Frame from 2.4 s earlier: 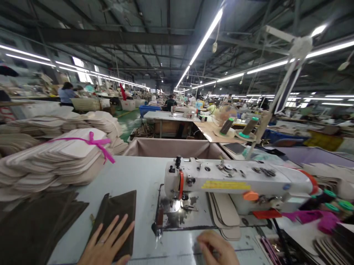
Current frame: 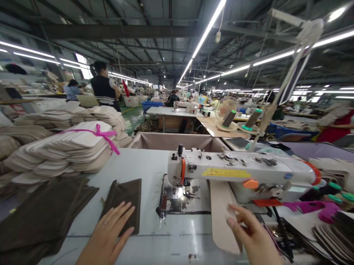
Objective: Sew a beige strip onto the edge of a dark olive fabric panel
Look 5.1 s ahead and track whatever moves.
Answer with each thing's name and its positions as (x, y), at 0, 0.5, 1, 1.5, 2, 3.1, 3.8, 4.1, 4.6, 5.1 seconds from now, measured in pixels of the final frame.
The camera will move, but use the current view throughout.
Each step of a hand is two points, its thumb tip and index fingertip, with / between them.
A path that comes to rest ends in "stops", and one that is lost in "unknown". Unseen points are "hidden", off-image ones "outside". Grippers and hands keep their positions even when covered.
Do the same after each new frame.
beige rounded strip: (223, 213) (177, 225) (174, 225) (175, 225) (172, 221) (179, 218) (180, 222) (180, 223) (180, 226) (179, 222)
dark olive fabric panel: (123, 202) (123, 202) (123, 202) (123, 202) (123, 202) (162, 207) (163, 210) (163, 210) stops
left hand: (133, 231)/(136, 209) (173, 217)/(178, 206) (171, 210)/(178, 200) (171, 208)/(177, 199) (144, 186)/(148, 180) (172, 189)/(172, 191) (171, 192)/(173, 187) outside/(174, 240) (165, 245)/(174, 235) (172, 206)/(176, 194)

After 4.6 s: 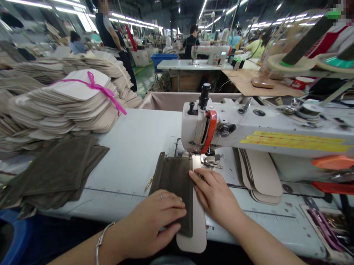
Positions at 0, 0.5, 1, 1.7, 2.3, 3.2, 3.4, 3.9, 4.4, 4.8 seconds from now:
beige rounded strip: (198, 202) (196, 198) (196, 194) (194, 193) (196, 192) (196, 189) (196, 183) (196, 170) (196, 163) (195, 162)
dark olive fabric panel: (174, 188) (176, 190) (176, 188) (174, 185) (174, 178) (172, 175) (171, 167) (171, 158) (172, 151) (172, 145)
left hand: (177, 217)/(189, 208) (187, 174)/(192, 162) (188, 174)/(191, 162) (186, 172)/(191, 161) (186, 198)/(192, 180) (187, 206)/(196, 183) (188, 198)/(195, 179) (184, 200)/(190, 197) (186, 187)/(191, 183) (186, 179)/(191, 175)
right hand: (198, 187)/(190, 173) (198, 185)/(190, 170) (198, 183)/(191, 169) (198, 182)/(191, 168) (198, 198)/(191, 184) (201, 217)/(191, 211) (200, 212)/(191, 205) (201, 201)/(192, 193) (200, 194)/(193, 184) (198, 187)/(192, 174)

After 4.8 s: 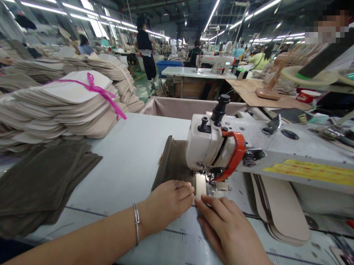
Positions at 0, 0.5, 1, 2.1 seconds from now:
beige rounded strip: (201, 183) (199, 179) (196, 177) (197, 175)
dark olive fabric panel: (175, 165) (176, 156) (176, 152) (176, 148)
left hand: (189, 205)/(194, 199) (191, 190)/(193, 188) unknown
right hand: (204, 218)/(197, 200) (200, 205)/(196, 185) (199, 198)/(196, 178) (206, 198)/(199, 183)

